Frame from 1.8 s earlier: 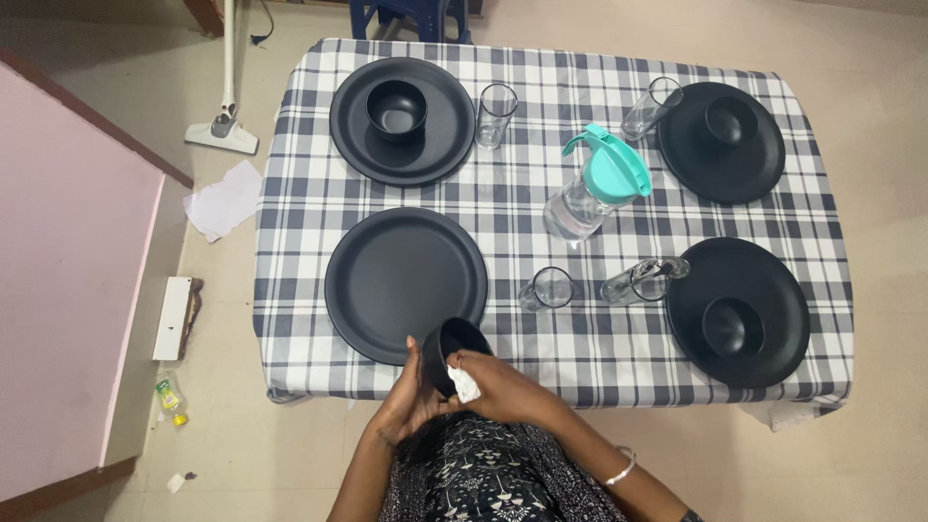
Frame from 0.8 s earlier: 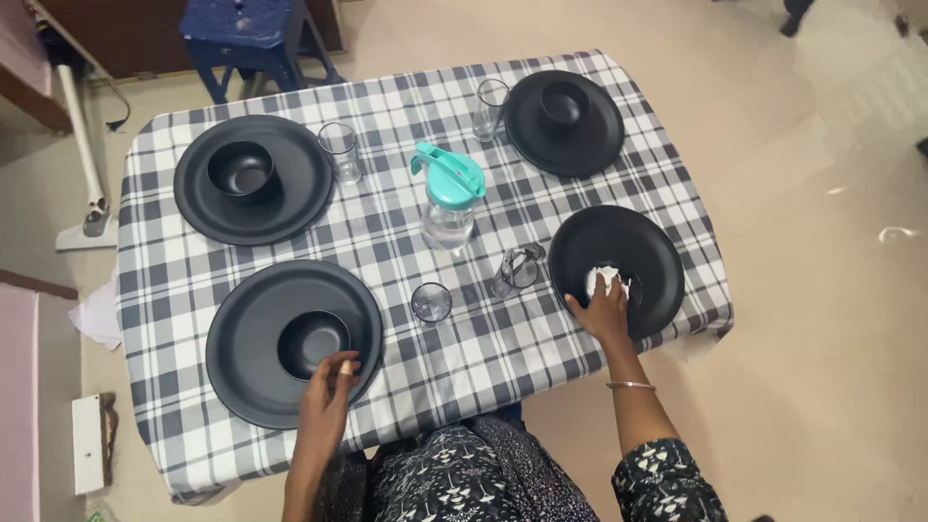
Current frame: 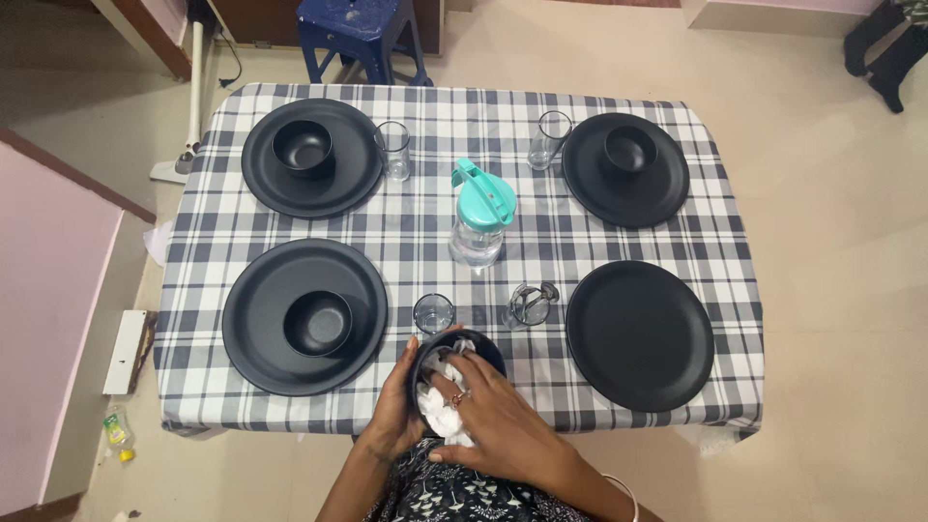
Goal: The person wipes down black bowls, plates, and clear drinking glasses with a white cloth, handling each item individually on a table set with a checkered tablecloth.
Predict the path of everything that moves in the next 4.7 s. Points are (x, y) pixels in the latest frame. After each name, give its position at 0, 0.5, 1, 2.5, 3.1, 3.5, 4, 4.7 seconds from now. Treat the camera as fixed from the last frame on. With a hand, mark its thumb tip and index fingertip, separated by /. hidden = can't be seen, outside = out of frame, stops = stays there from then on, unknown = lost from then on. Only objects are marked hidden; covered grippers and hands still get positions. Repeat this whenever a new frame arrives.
black bowl: (318, 323) (318, 323) (318, 323) (318, 323) (321, 332) (415, 356) (515, 384) (570, 397)
black bowl: (457, 374) (437, 371) (428, 378) (587, 357) (627, 357) stops
white cloth: (442, 406) (510, 332) (460, 351) (599, 357) (561, 367) (465, 377) (530, 347) (594, 390)
left hand: (412, 338)/(459, 329) (386, 338)/(420, 345) (408, 353)/(446, 361) (442, 365)/(463, 371) (332, 360)/(327, 355) (407, 376)/(408, 369) (491, 389)/(494, 384) (481, 375)/(511, 371)
right hand: (435, 459)/(438, 376) (494, 334)/(496, 318) (440, 389)/(437, 343) (574, 369)/(594, 344) (547, 358)/(561, 363) (453, 368)/(448, 356) (517, 354)/(501, 333) (590, 383)/(574, 385)

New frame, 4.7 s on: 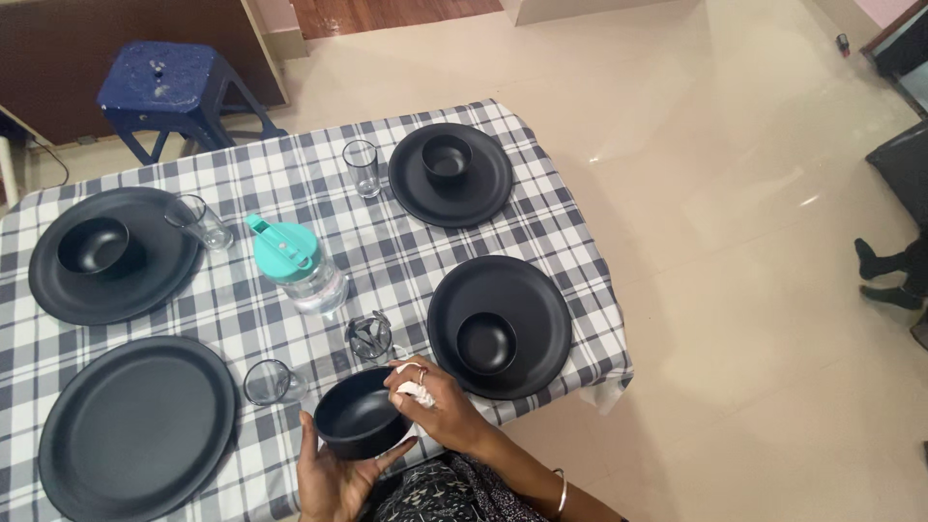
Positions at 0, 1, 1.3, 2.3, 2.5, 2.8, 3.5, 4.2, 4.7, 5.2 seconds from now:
black bowl: (362, 413) (422, 379) (415, 380) (181, 475) (130, 432) (141, 437) stops
black bowl: (486, 344) (486, 344) (486, 344) (486, 344) (486, 344) (486, 337) (426, 419) (425, 421) (432, 445) (426, 424)
white cloth: (415, 391) (397, 418) (393, 417) (417, 446) (429, 433) (484, 336) (429, 440) (438, 428) (468, 414) (435, 384)
left hand: (297, 414)/(346, 395) (349, 392)/(374, 365) (352, 389)/(384, 364) (174, 497)/(188, 479) (138, 456)/(148, 440) (166, 451)/(171, 451) (377, 418)/(409, 401) (383, 420)/(419, 409) (360, 417)/(404, 410) (387, 411)/(420, 410)
right hand: (405, 386)/(398, 392) (393, 434)/(381, 406) (396, 425)/(370, 401) (409, 473)/(407, 438) (424, 461)/(425, 436) (469, 349)/(480, 325) (419, 480)/(411, 430) (426, 443)/(420, 426) (456, 440)/(432, 417) (421, 404)/(406, 381)

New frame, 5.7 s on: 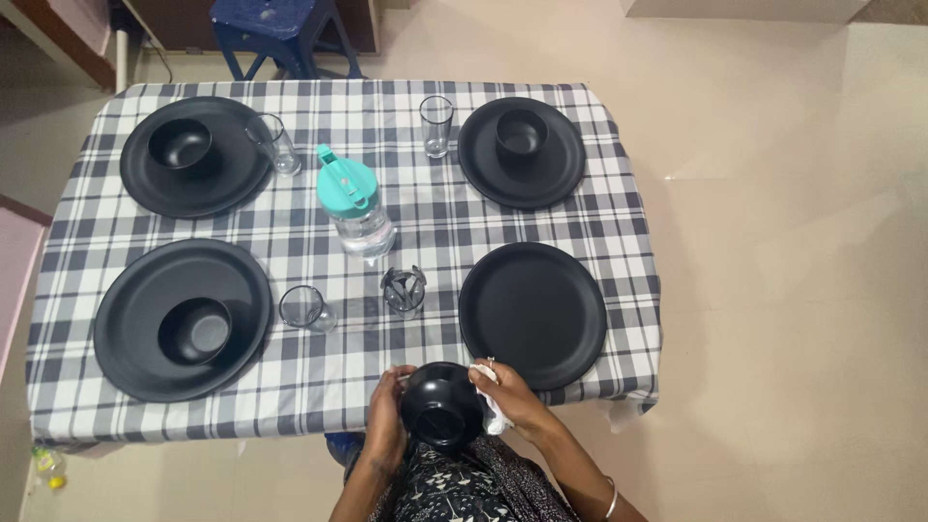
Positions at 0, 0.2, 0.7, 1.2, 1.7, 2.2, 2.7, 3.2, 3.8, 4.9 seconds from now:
black bowl: (196, 331) (196, 331) (198, 319) (219, 332) (296, 368) (327, 379) (290, 366) (269, 363) (373, 362) (122, 342)
black bowl: (442, 405) (502, 342) (511, 335) stops
white cloth: (490, 397) (494, 360) (449, 395) (399, 402) (337, 316) (350, 335) (377, 355) (283, 391) (440, 360) (280, 391)
left hand: (385, 369)/(412, 369) (411, 374)/(427, 376) (272, 350)/(269, 342) (247, 335)/(249, 339) (290, 339)/(296, 349) (305, 367)/(321, 366) (267, 345)/(329, 357) (268, 347)/(316, 360) (310, 361)/(353, 373) (192, 369)/(155, 363)
right hand: (473, 363)/(470, 367) (482, 361)/(494, 359) (440, 395)/(449, 383) (379, 406)/(391, 393) (310, 316)/(316, 309) (379, 321)/(349, 339) (337, 349)/(346, 352) (258, 414)/(291, 380) (408, 373)/(417, 365) (262, 397)/(285, 377)

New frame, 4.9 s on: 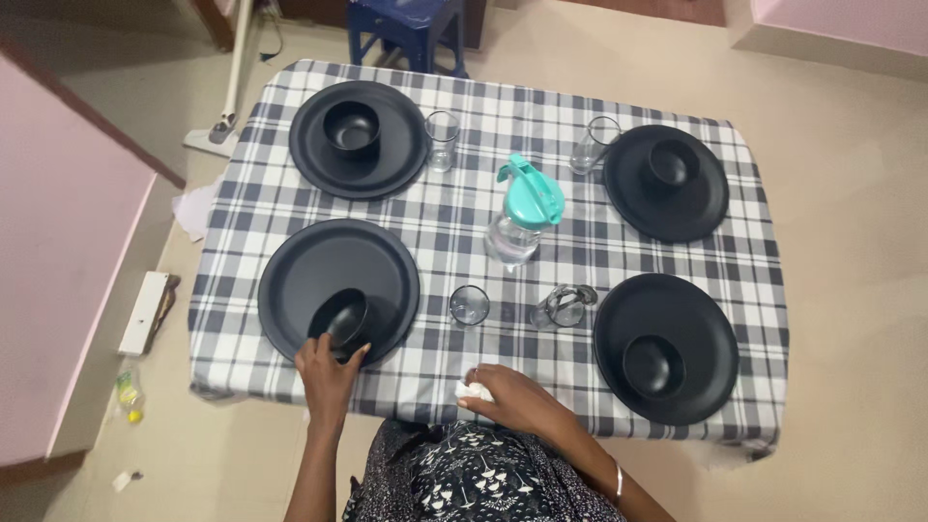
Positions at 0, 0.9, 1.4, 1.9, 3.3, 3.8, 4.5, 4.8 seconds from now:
black bowl: (339, 322) (382, 323) (382, 323) (382, 323) (382, 323) (371, 319) (510, 356) (528, 371)
black bowl: (652, 367) (575, 388) (523, 379) (503, 386) (599, 400) (714, 368) stops
white cloth: (473, 391) (622, 380) (520, 334) (529, 350) (602, 380) (612, 355) (533, 311) (541, 316)
left hand: (368, 352)/(335, 340) (481, 365)/(484, 349) (480, 355)/(500, 358) (432, 342)/(463, 354) (492, 362)/(500, 356) (405, 340)/(385, 321) (490, 366)/(489, 353) (490, 367)/(494, 361)
right hand: (462, 396)/(471, 377) (610, 404)/(574, 374) (524, 364)/(514, 322) (543, 340)/(518, 337) (590, 406)/(579, 385) (596, 367)/(607, 350) (514, 331)/(497, 313) (541, 316)/(503, 324)

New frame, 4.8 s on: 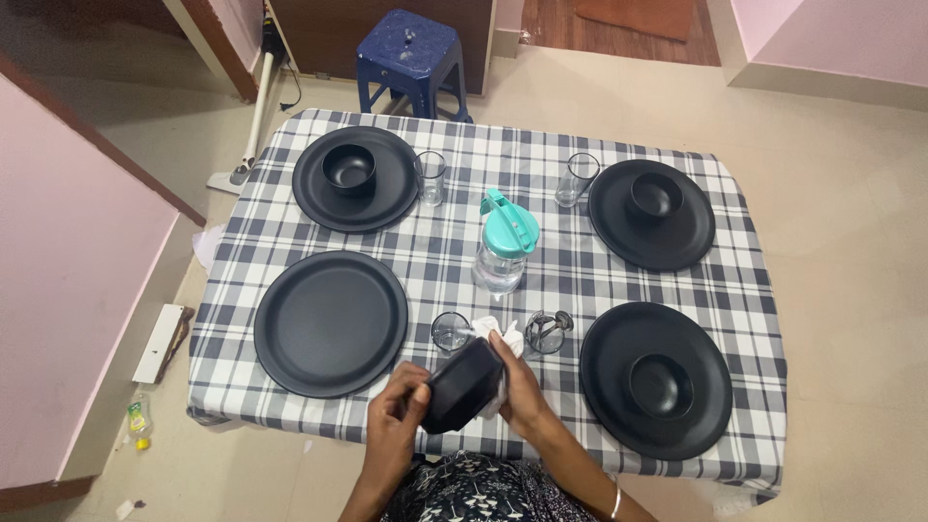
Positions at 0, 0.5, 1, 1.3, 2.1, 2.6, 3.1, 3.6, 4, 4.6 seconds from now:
black bowl: (464, 386) (438, 400) (441, 413) (449, 425) (656, 385) stops
white cloth: (500, 338) (465, 376) (449, 390) (448, 420) (655, 380) (475, 412) (484, 352) (466, 362) (490, 435) (470, 425)
clear drinking glass: (451, 332) (451, 332) (451, 332) (451, 332) (451, 332) (451, 332) (467, 394) (448, 429) (436, 459) (437, 460)
left hand: (441, 386)/(451, 382) (389, 367)/(443, 377) (396, 377)/(433, 361) (412, 384)/(448, 379) (415, 390)/(436, 394) (451, 362)/(439, 333) (442, 362)/(451, 349) (443, 369)/(478, 379) (465, 396)/(492, 405) (466, 407)/(476, 380)
right hand: (499, 338)/(465, 347) (454, 385)/(461, 343) (442, 411)/(440, 401) (450, 431)/(447, 403) (630, 389)/(652, 376) (473, 431)/(481, 415) (462, 372)/(468, 332) (480, 362)/(474, 372) (498, 449)/(491, 434) (502, 433)/(481, 413)

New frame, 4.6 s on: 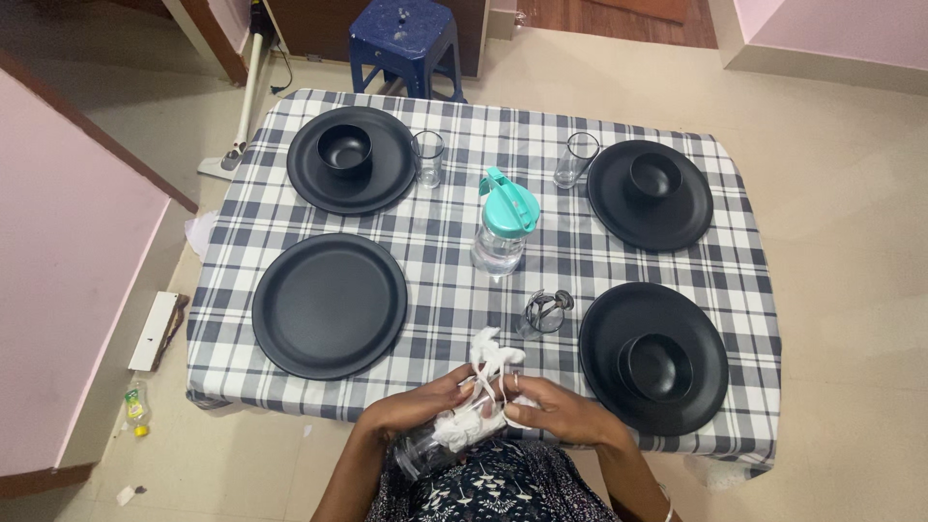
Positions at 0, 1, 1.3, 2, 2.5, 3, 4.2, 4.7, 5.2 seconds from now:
black bowl: (657, 368) (657, 368) (657, 368) (657, 368) (657, 368) (657, 368) (555, 425) (575, 444) (544, 414)
white cloth: (476, 403) (436, 432) (462, 419) (468, 384) (619, 359) (699, 391) (593, 449) (625, 412) (579, 374)
clear drinking glass: (442, 438) (433, 436) (455, 428) (441, 410) (452, 335) (451, 315) (459, 319) stops
left hand: (472, 387)/(480, 361) (446, 367)/(475, 357) (460, 367)/(494, 374) (445, 358)/(475, 365) (478, 354)/(447, 307) (479, 327)/(441, 298) (514, 416)/(549, 411) (530, 410)/(553, 406) (513, 400)/(535, 410)
right hand: (509, 411)/(487, 392) (474, 415)/(466, 413) (510, 376)/(485, 390) (474, 424)/(474, 390) (621, 363)/(632, 354) (693, 398)/(695, 383) (568, 471)/(561, 454) (615, 436)/(581, 414) (577, 375)/(555, 366)

